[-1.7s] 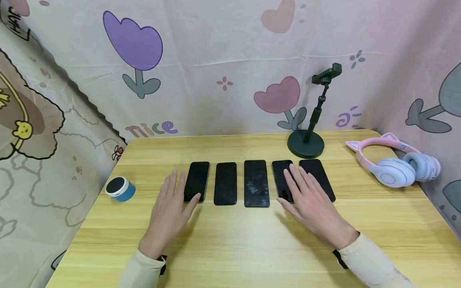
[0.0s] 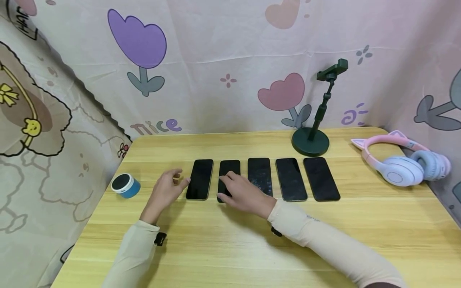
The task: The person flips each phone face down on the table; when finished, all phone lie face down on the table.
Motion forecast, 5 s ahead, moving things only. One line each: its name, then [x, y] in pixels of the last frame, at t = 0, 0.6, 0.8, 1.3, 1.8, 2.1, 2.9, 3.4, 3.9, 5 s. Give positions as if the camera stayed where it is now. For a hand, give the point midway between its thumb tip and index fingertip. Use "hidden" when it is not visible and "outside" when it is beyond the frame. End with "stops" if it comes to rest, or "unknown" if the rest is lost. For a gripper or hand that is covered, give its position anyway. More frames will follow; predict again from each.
left hand: [179, 175] [180, 179] [182, 182] [185, 186] [184, 187] [182, 187] [178, 184] [177, 181] [177, 176] [182, 177]
right hand: [213, 187] [203, 189] [203, 189] [201, 188] [198, 189] [197, 189] [194, 186] [193, 182] [189, 180] [185, 178]

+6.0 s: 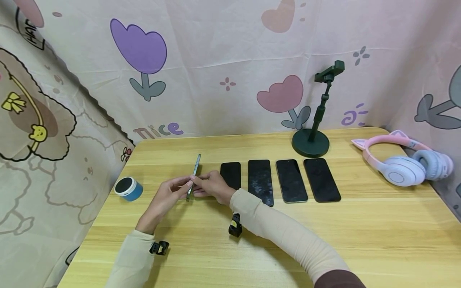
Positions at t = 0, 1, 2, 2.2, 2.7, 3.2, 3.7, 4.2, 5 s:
left hand: [186, 180] [183, 188] [183, 186] [186, 185] [199, 184] [212, 185] [217, 188] stops
right hand: [185, 180] [195, 187] [197, 187] [203, 185] [221, 178] [235, 180] [235, 183] [235, 184] [231, 184]

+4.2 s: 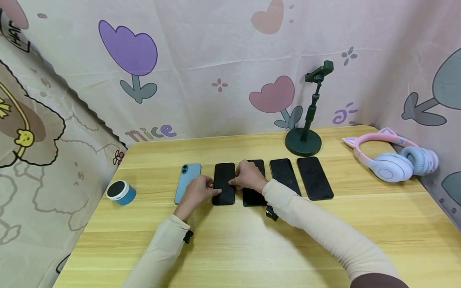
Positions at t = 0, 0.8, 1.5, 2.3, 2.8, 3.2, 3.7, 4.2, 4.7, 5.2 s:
black smartphone with rounded corners: [224, 184] [222, 183] [223, 182] [221, 182] [217, 182] stops
left hand: [212, 188] [211, 187] [210, 185] [206, 184] [201, 181] [200, 179] [199, 179] [200, 178] [202, 178] [204, 179]
right hand: [229, 185] [225, 185] [225, 184] [225, 185] [217, 185] [215, 181] [212, 182] [209, 181] stops

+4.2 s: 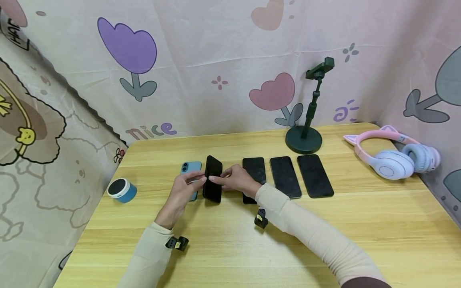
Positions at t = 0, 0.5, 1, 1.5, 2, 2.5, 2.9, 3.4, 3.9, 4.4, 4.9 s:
left hand: [200, 176] [202, 176] [204, 177] [208, 181] [210, 182] [209, 182] [207, 182] [206, 181] [214, 178] [228, 180] [238, 181]
right hand: [209, 179] [208, 178] [207, 177] [208, 177] [212, 176] [215, 178] [218, 182] [220, 183] [230, 177] [250, 175] [260, 175]

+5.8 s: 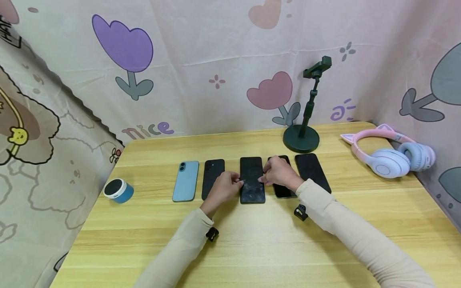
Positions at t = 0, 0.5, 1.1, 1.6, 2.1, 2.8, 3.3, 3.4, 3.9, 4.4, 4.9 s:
large dark smartphone with square corners: [252, 180] [250, 180] [247, 178] [243, 177] stops
left hand: [239, 181] [236, 180] [232, 177] [228, 176] [225, 176] [227, 172] [229, 172] [230, 173] [231, 173] [234, 176] [236, 180]
right hand: [256, 177] [254, 178] [250, 176] [245, 177] [241, 177] [238, 176] [236, 177] [236, 177] [235, 175] [234, 173] [238, 172]

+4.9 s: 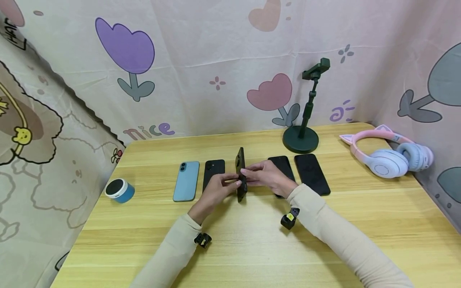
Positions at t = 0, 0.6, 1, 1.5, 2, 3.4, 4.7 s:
left hand: [236, 180] [237, 182] [236, 184] [235, 182] [242, 178] [269, 184] [268, 175]
right hand: [238, 172] [242, 174] [245, 176] [249, 175] [262, 170] [286, 173] [280, 175]

